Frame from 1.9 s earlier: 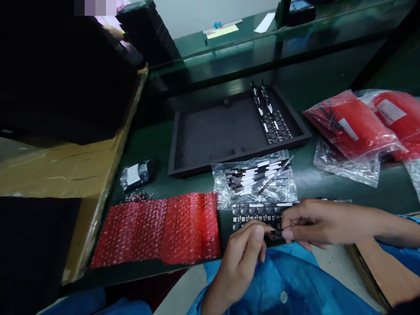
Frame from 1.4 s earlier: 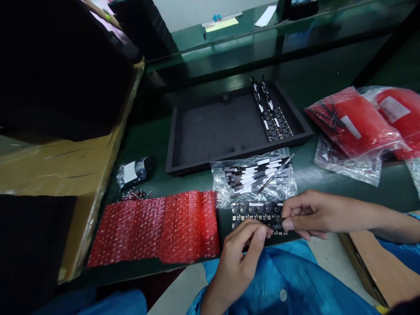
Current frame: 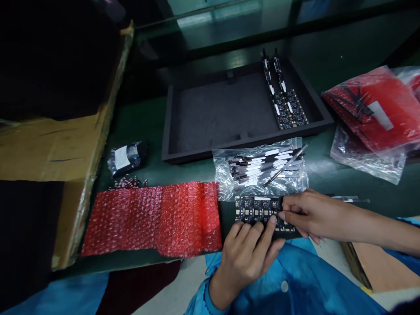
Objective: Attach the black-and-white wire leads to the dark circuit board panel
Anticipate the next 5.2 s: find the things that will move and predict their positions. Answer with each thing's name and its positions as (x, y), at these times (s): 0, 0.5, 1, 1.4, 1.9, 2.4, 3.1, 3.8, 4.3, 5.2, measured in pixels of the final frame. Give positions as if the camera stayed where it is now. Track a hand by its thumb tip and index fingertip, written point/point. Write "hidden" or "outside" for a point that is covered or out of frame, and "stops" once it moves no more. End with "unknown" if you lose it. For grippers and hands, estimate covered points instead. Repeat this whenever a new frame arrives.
black-and-white wire lead: (280, 214) (280, 214) (281, 215) (281, 214) (280, 214) (280, 214) (280, 214) (280, 214) (280, 214) (291, 217)
right hand: (278, 220)/(294, 227) (280, 218)/(292, 228) (281, 217)/(292, 227) (282, 216)/(293, 226) (283, 217)/(294, 227) (282, 218)/(295, 227) (282, 217)/(294, 227) (282, 216)/(294, 227) (283, 218)/(294, 228) (288, 213)/(301, 223)

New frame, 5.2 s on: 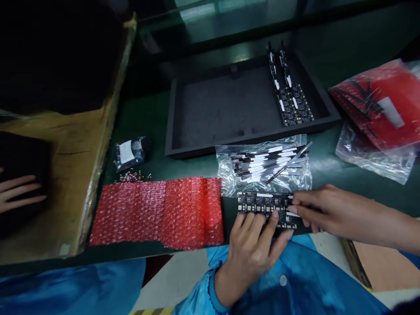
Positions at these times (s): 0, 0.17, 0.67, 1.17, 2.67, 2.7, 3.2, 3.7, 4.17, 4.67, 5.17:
black-and-white wire lead: (293, 214) (301, 215) (297, 214) hidden hidden hidden hidden hidden hidden hidden hidden
black-and-white wire lead: hidden hidden hidden (279, 226) (277, 212) (277, 212) (277, 212) (276, 212) (283, 214) (290, 214) (282, 213)
left hand: (287, 234)/(280, 214) (284, 235)/(280, 214) (281, 235)/(280, 214) (271, 232)/(273, 234) (275, 242)/(268, 234) (275, 242)/(268, 233) (274, 240)/(268, 232) (274, 239)/(269, 230) (277, 236)/(275, 219) (274, 237)/(272, 220) (266, 248)/(264, 233)
right hand: (290, 210)/(303, 221) (301, 203)/(314, 215) (297, 213)/(299, 215) (284, 230)/(286, 237) (278, 212)/(286, 220) (278, 212)/(286, 220) (277, 213)/(285, 221) (280, 213)/(285, 218) (285, 212)/(290, 218) (298, 211)/(297, 214) (282, 215)/(286, 221)

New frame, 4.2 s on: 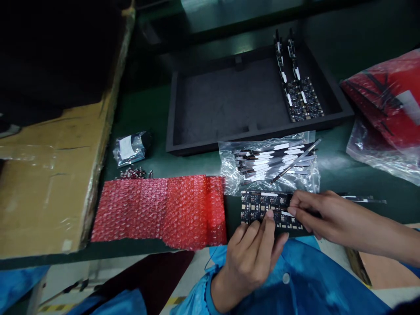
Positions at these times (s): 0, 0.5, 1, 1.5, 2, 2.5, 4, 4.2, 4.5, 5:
black-and-white wire lead: (289, 214) (296, 214) (288, 212) (273, 211) (272, 211) (272, 211) hidden (299, 213) (318, 216) (318, 216)
left hand: (283, 237)/(281, 220) (279, 237)/(278, 220) (271, 248)/(269, 234) (269, 242)/(263, 233) (271, 242)/(264, 232) (273, 239)/(267, 226) (271, 237)/(265, 218) (272, 237)/(267, 216) (271, 237)/(270, 218) (272, 246)/(267, 224)
right hand: (292, 213)/(296, 219) (305, 212)/(304, 214) (289, 215)/(292, 222) (273, 211)/(283, 222) stops

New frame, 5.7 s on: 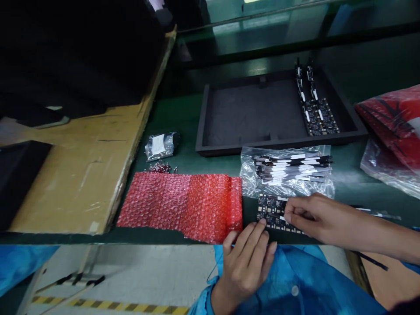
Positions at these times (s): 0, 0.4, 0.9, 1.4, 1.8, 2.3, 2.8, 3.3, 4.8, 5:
black-and-white wire lead: (338, 244) (332, 238) (332, 238) (332, 238) (332, 238) (326, 233) (320, 226) (319, 225) (312, 220) (319, 222)
left hand: (273, 244)/(271, 234) (275, 243)/(271, 233) (276, 241)/(274, 231) (279, 239)/(274, 221) (278, 237)/(275, 218) (278, 236)/(273, 220) (276, 242)/(272, 224) (276, 241)/(274, 224) (275, 234)/(274, 217) (275, 236)/(277, 218)
right hand: (288, 223)/(291, 229) (285, 218)/(289, 226) (285, 217)/(289, 225) (284, 216)/(289, 224) (283, 217)/(289, 225) (284, 217)/(289, 226) (284, 218)/(290, 224) (285, 220)/(290, 224) (293, 220)/(297, 225) (321, 224)/(313, 222)

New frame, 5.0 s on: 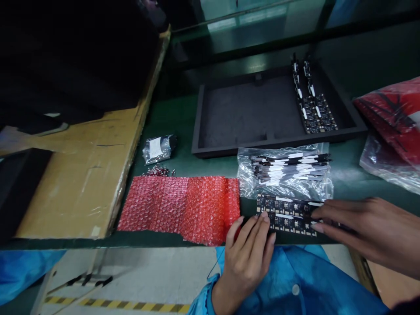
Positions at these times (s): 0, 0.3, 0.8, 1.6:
dark circuit board panel: (286, 215) (288, 216) (290, 216) (292, 241)
black-and-white wire lead: (318, 222) (327, 222) (342, 226) (347, 239)
left hand: (273, 237)/(274, 219) (274, 241)/(275, 222) (276, 243)/(277, 223) (269, 254)/(267, 267)
right hand: (319, 224)/(312, 222) (350, 230)/(333, 218) (296, 274)/(290, 271) (307, 271)/(304, 276)

